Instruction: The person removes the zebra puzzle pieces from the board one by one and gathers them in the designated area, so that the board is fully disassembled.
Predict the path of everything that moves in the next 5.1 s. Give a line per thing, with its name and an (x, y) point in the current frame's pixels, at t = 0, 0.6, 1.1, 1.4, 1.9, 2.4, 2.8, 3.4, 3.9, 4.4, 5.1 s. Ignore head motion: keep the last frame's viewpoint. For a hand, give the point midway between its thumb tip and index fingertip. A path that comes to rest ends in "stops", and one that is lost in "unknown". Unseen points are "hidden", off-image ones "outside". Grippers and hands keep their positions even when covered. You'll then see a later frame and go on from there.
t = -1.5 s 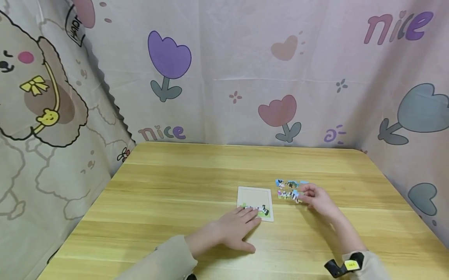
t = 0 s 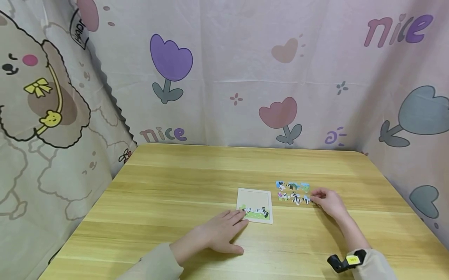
green corner puzzle piece with black mark: (243, 210) (243, 210) (243, 210) (248, 209) (248, 210) (247, 210) (248, 209) (265, 206) (288, 212) (287, 211) (285, 210)
right hand: (309, 199) (282, 196) (252, 207) (250, 212) (247, 215) (246, 213) (247, 212) (264, 207) (285, 210) stops

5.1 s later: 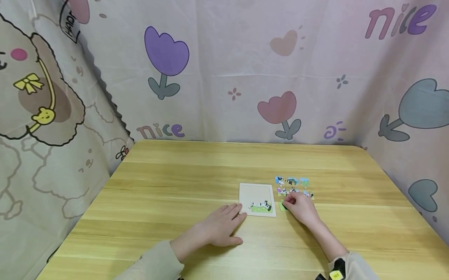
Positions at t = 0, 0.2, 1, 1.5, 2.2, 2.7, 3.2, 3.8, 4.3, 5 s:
green grass edge puzzle piece: (257, 208) (257, 208) (257, 208) (256, 207) (256, 207) (260, 205) (284, 198) (301, 205) (297, 207) hidden
right hand: (282, 205) (283, 205) (265, 199) (257, 209) (258, 209) (262, 205) (285, 199) (301, 204) (298, 206) (270, 203)

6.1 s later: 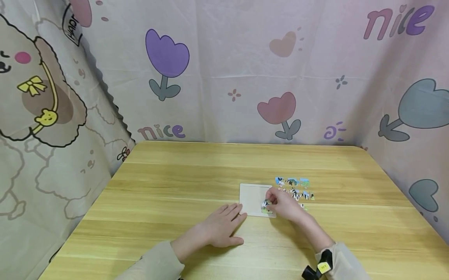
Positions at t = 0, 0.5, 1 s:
zebra leg corner puzzle piece: (267, 206) (288, 201) hidden
right hand: (264, 206) (285, 201) unknown

